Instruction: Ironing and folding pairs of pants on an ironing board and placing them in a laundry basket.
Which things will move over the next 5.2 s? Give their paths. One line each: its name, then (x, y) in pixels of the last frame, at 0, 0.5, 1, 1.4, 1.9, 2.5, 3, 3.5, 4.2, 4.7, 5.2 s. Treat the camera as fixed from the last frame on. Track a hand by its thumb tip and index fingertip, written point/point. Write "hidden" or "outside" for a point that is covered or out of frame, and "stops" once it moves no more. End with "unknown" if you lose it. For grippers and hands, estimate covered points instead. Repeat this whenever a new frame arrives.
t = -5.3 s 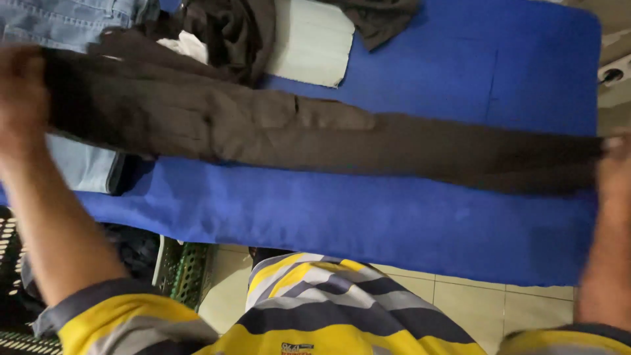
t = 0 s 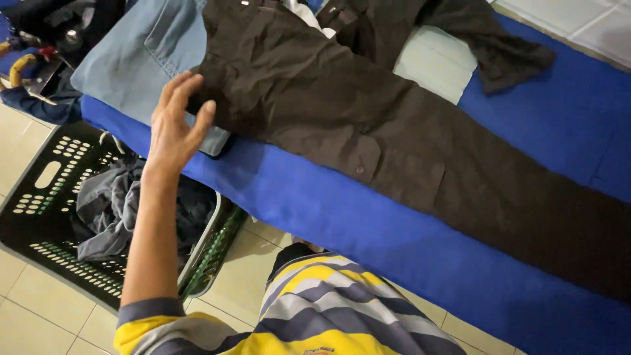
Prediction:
dark brown cargo pants: (380, 123) (357, 130) (329, 143) (350, 151) (362, 154) (357, 148) (365, 155) (371, 157) (337, 144) (355, 151) (362, 150)
left hand: (213, 107)/(203, 79) (168, 103)/(168, 86) unknown

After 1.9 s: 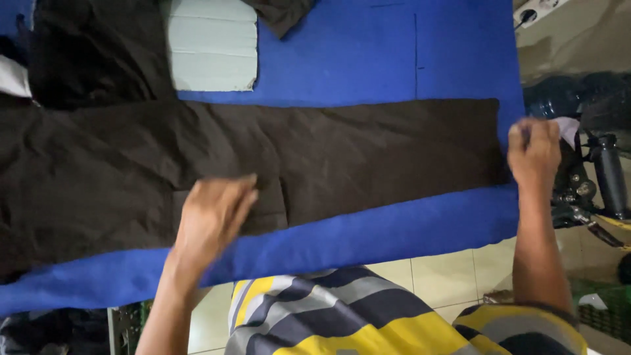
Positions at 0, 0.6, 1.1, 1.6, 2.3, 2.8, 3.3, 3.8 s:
dark brown cargo pants: (182, 163) (178, 158) (183, 163) (195, 160) (161, 163) (174, 163) (181, 159) (179, 166)
left hand: (250, 196)/(252, 180) (249, 112)/(249, 86) (297, 185)/(291, 151) (320, 213)/(313, 210) (224, 220)/(221, 211) (284, 213)/(284, 219) (298, 208)/(299, 208) (294, 229)/(306, 225)
right hand: (515, 131)/(519, 127) (497, 96)/(509, 81) (481, 139)/(492, 116) (510, 157)/(515, 161) (516, 200)/(509, 169) (509, 158)/(521, 152) (499, 169)/(513, 154) (497, 177)/(498, 166)

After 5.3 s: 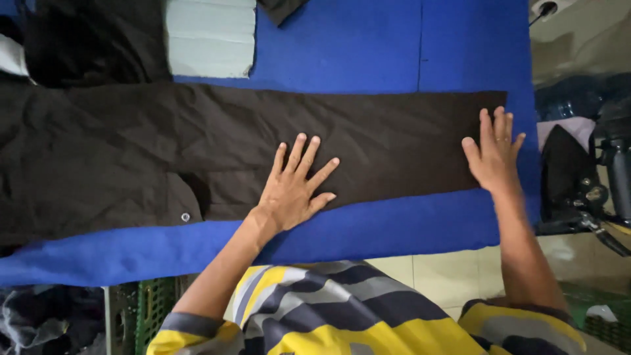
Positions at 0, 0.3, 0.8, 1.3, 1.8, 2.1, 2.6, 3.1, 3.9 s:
black steam iron with yellow hose: (579, 177) (579, 177) (590, 181) (499, 130) (405, 123) (338, 117) (356, 193) (413, 109) (465, 162)
left hand: (334, 195)/(336, 158) (332, 195)/(336, 159) (332, 196)/(337, 161) (336, 197)/(335, 160) (333, 201)/(324, 161) (320, 199)/(310, 161) (261, 188)/(248, 155) stops
right hand: (469, 141)/(484, 112) (617, 149)/(622, 157) (612, 149)/(615, 159) (512, 89)/(525, 106) (400, 114)/(412, 94) (317, 102)/(337, 85) (354, 220)/(347, 183) (410, 86)/(441, 83) (474, 141)/(504, 129)

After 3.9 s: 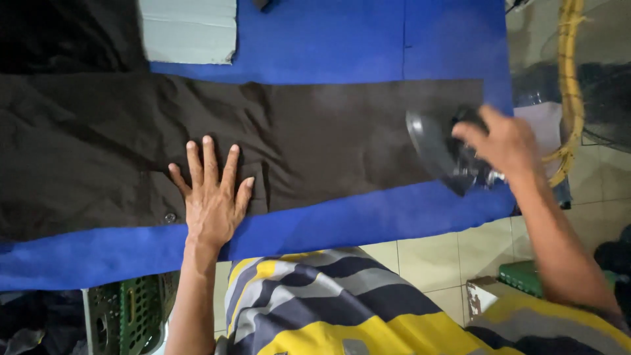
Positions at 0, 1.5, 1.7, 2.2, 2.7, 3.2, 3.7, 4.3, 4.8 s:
dark brown cargo pants: (163, 143) (118, 158) (117, 158) (115, 166) (112, 160) (116, 170) (133, 162) (167, 159) (160, 152)
black steam iron with yellow hose: (449, 148) (161, 114) (195, 128) (320, 209) (202, 189) (222, 228) (349, 178) (535, 152) (557, 158)
left hand: (250, 179)/(236, 147) (93, 233)/(94, 233) (88, 237)/(90, 234) (82, 239)/(85, 237) (85, 238)/(88, 237) (85, 239)/(86, 238) (94, 237)/(93, 237) (107, 233)/(107, 233) (97, 232)/(97, 231)
right hand: (458, 127)/(485, 114) (137, 81)/(184, 68) (194, 108)/(231, 97) (322, 189)/(348, 158) (204, 181)/(233, 154) (228, 243)/(249, 209) (357, 147)/(379, 144) (561, 107)/(565, 135) (588, 115)/(595, 132)

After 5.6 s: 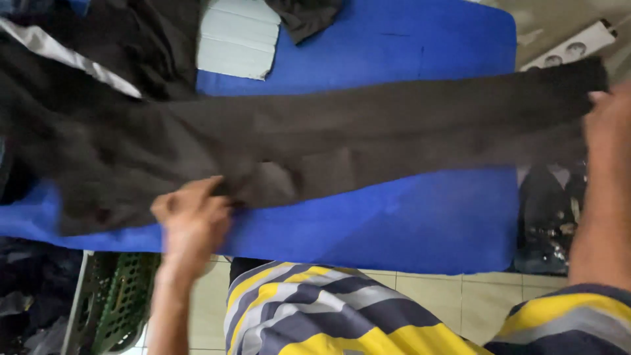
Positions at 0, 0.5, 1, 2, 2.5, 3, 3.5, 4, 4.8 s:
dark brown cargo pants: (232, 148) (264, 147) (267, 149) (176, 93) (223, 108) (206, 106) (214, 115) (233, 120) (245, 125)
left hand: (221, 213)/(225, 191) (189, 208)/(166, 186) (188, 225)/(161, 205) (6, 65)/outside (118, 151)/(76, 123) (93, 164)/(80, 150) (103, 167)/(103, 151) (110, 155)/(105, 136) (337, 166)/(341, 134)
right hand: (593, 95)/(599, 102) (445, 107)/(438, 95) (439, 78)/(434, 67) unknown

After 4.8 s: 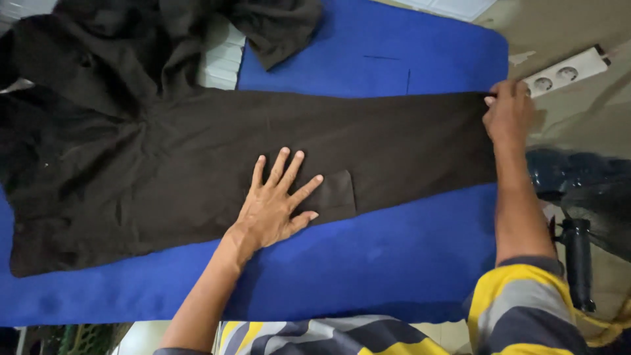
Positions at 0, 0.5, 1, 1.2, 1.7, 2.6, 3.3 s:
dark brown cargo pants: (212, 158) (212, 162) (211, 162) (208, 156) (209, 154) (228, 150) (225, 150)
black steam iron with yellow hose: (572, 256) (572, 256) (572, 256) (572, 256) (572, 256) (572, 256) (532, 247)
left hand: (316, 214)/(321, 176) (314, 214)/(319, 176) (316, 215)/(321, 177) (315, 213)/(320, 176) (355, 175)/(360, 146) (475, 128)/(483, 115) (464, 200)/(484, 181)
right hand: (491, 99)/(497, 91) (484, 129)/(501, 108) (510, 116)/(509, 102) (499, 102)/(499, 88) (507, 147)/(509, 152) (490, 167)/(498, 163) (568, 239)/(577, 234)

